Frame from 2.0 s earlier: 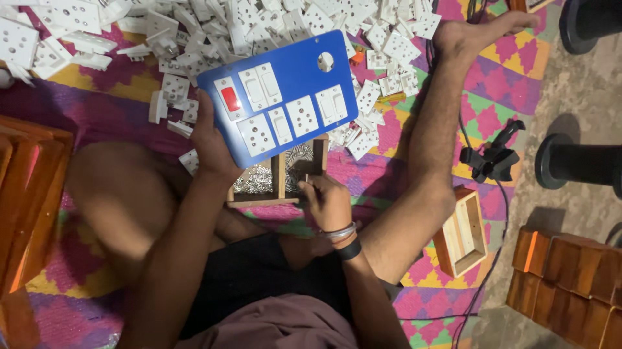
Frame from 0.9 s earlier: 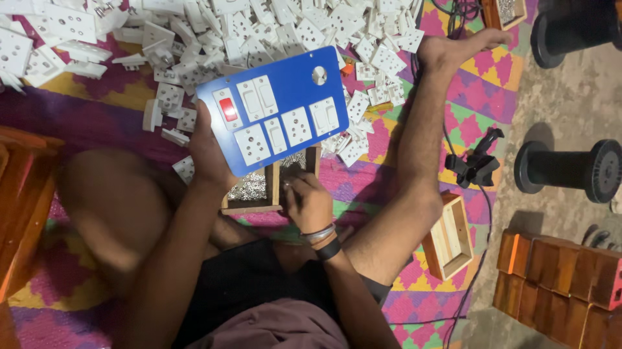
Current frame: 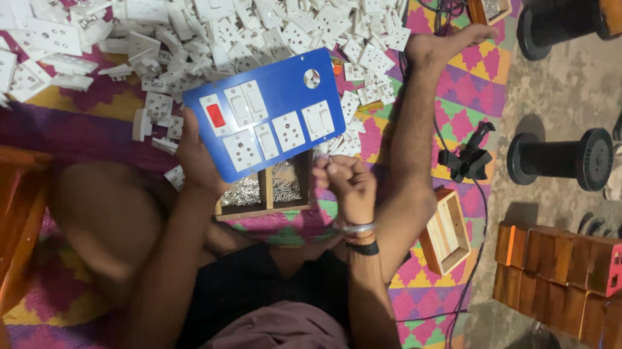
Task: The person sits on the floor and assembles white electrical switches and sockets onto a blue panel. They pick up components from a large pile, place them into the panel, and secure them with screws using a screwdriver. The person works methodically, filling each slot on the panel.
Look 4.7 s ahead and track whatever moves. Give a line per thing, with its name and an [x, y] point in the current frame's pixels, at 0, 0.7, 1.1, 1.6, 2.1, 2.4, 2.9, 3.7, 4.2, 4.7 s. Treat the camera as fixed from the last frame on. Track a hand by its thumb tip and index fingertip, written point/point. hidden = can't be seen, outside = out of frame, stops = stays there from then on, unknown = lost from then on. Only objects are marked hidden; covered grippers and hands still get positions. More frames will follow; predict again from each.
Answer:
blue switch panel: [265, 114] [270, 121] [272, 123] [274, 124] [275, 128] [278, 127] [250, 116] [268, 123] [280, 135] [269, 125]
left hand: [184, 112]/[224, 94] [191, 115]/[228, 99] [190, 116]/[228, 99] [192, 118]/[231, 100] [196, 119]/[234, 104] [194, 119]/[226, 101] [172, 121]/[210, 97] [187, 117]/[222, 99] [198, 123]/[238, 110] [185, 115]/[217, 97]
right hand: [332, 168]/[333, 160] [339, 139]/[350, 136] [336, 143]/[344, 130] [346, 143]/[343, 138] [334, 148]/[339, 138] [342, 147]/[341, 142] [296, 181]/[297, 177] [337, 163]/[338, 162] [336, 132]/[337, 132] [357, 139]/[360, 130]

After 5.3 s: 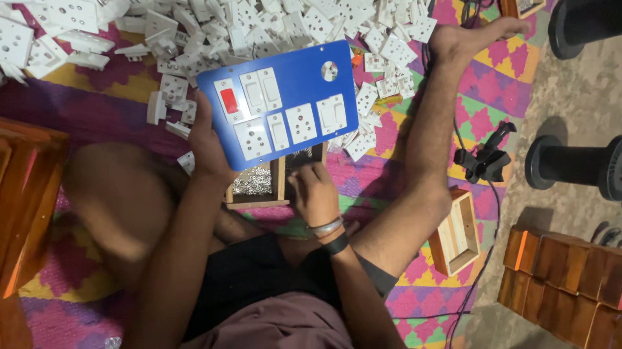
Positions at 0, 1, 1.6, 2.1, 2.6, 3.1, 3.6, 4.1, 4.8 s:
blue switch panel: [280, 105] [288, 111] [288, 110] [289, 115] [273, 101] [275, 104] [279, 105] [288, 117] [299, 124]
left hand: [196, 95]/[234, 78] [210, 101]/[247, 83] [206, 103]/[248, 86] [209, 107]/[253, 89] [190, 101]/[230, 79] [197, 98]/[235, 77] [201, 97]/[238, 76] [210, 99]/[249, 89] [224, 105]/[263, 98]
right hand: [294, 179]/[298, 177] [339, 143]/[341, 138] [345, 139]/[334, 133] [343, 138]/[336, 142] [326, 146]/[321, 147] [292, 176]/[293, 173] [311, 175]/[321, 182] [351, 128]/[349, 124] [342, 131]/[363, 111]

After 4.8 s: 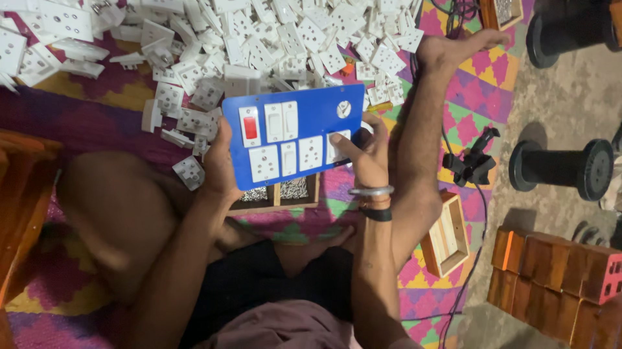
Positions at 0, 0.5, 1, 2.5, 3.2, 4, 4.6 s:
blue switch panel: [293, 137] [279, 130] [310, 164] [225, 138] [259, 162] [267, 164] [265, 169]
left hand: [220, 121]/[258, 112] [202, 119]/[237, 106] [320, 224]/[339, 163] [179, 148]/[200, 112] [222, 161]/[243, 140] [246, 168]/[266, 158] [236, 164]/[254, 164]
right hand: [334, 142]/[353, 122] [355, 141]/[349, 127] [369, 151]/[356, 132] [255, 205]/[258, 202] [308, 128]/[304, 127] [297, 126]/[295, 127] [299, 140]/[289, 132]

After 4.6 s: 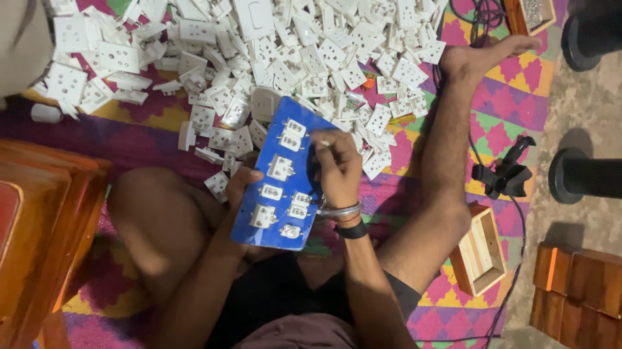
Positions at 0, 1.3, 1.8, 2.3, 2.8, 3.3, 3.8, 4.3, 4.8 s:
blue switch panel: [285, 175] [249, 149] [278, 168] [287, 171] [288, 172] [282, 170] [294, 128] [268, 116] [286, 104]
left hand: [257, 170]/[274, 171] [208, 154]/[231, 139] [243, 171]/[269, 161] [260, 175]/[286, 169] [264, 174]/[286, 173] [255, 175]/[277, 171] [265, 131]/[289, 128] [259, 49]/[286, 46] [237, 44]/[265, 37]
right hand: [318, 148]/[309, 140] [280, 208]/[277, 202] [312, 152]/[315, 150] [312, 147]/[309, 143] [308, 147]/[308, 146] [301, 167]/[296, 155] [336, 143]/[335, 122] [548, 57]/[520, 65] [562, 53]/[523, 56]

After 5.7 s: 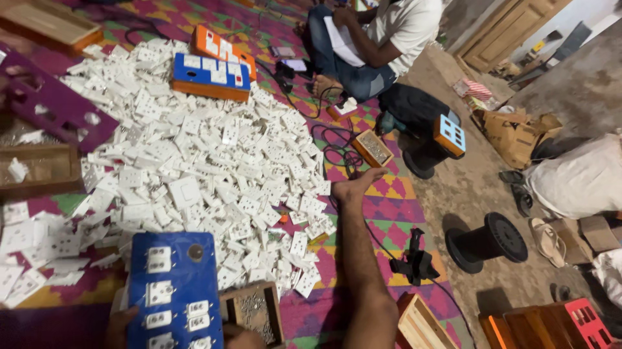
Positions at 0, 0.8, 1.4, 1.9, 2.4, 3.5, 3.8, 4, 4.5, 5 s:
blue switch panel: [175, 294] [210, 290] [224, 312] [226, 315] [232, 320] [173, 288] [173, 286] [181, 291] [220, 314] [222, 315]
left hand: [126, 252]/[154, 237] [184, 298]/[211, 284] [211, 310]/[239, 303] [215, 314]/[243, 304] [221, 319]/[247, 303] [134, 299]/[156, 282] [136, 299]/[156, 288] [152, 300]/[169, 296] [206, 313]/[236, 301] [210, 310]/[237, 298]
right hand: [374, 169]/[368, 171] [254, 269]/[253, 266] [231, 257]/[231, 257] [228, 264]/[231, 261] [240, 256]/[244, 256] [202, 344]/[203, 344] [224, 338]/[219, 329] [250, 285]/[251, 287] [223, 273]/[220, 266] [221, 271]/[221, 266]

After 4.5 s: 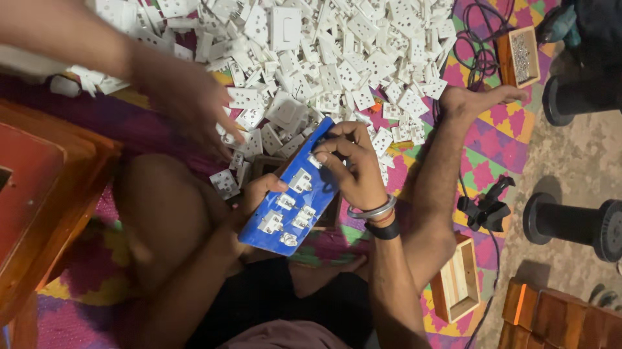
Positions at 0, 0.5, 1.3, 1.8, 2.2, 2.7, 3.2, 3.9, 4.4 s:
blue switch panel: [292, 191] [292, 192] [293, 194] [302, 199] [307, 208] [313, 222] [319, 213] [387, 281] [456, 270]
left hand: [282, 186]/[307, 185] [285, 185]/[307, 182] [286, 190]/[303, 194] [300, 193]/[314, 196] [306, 202]/[326, 190] [315, 215]/[328, 225] [311, 209]/[322, 216] [397, 266]/[387, 260] [428, 285]/[474, 290]
right hand: [320, 159]/[320, 152] [318, 157]/[319, 151] [318, 164]/[324, 162] [317, 166]/[324, 163] [331, 166]/[342, 164] [343, 185]/[355, 185] [388, 200]/[399, 189] [433, 304]/[443, 297] [369, 348]/outside

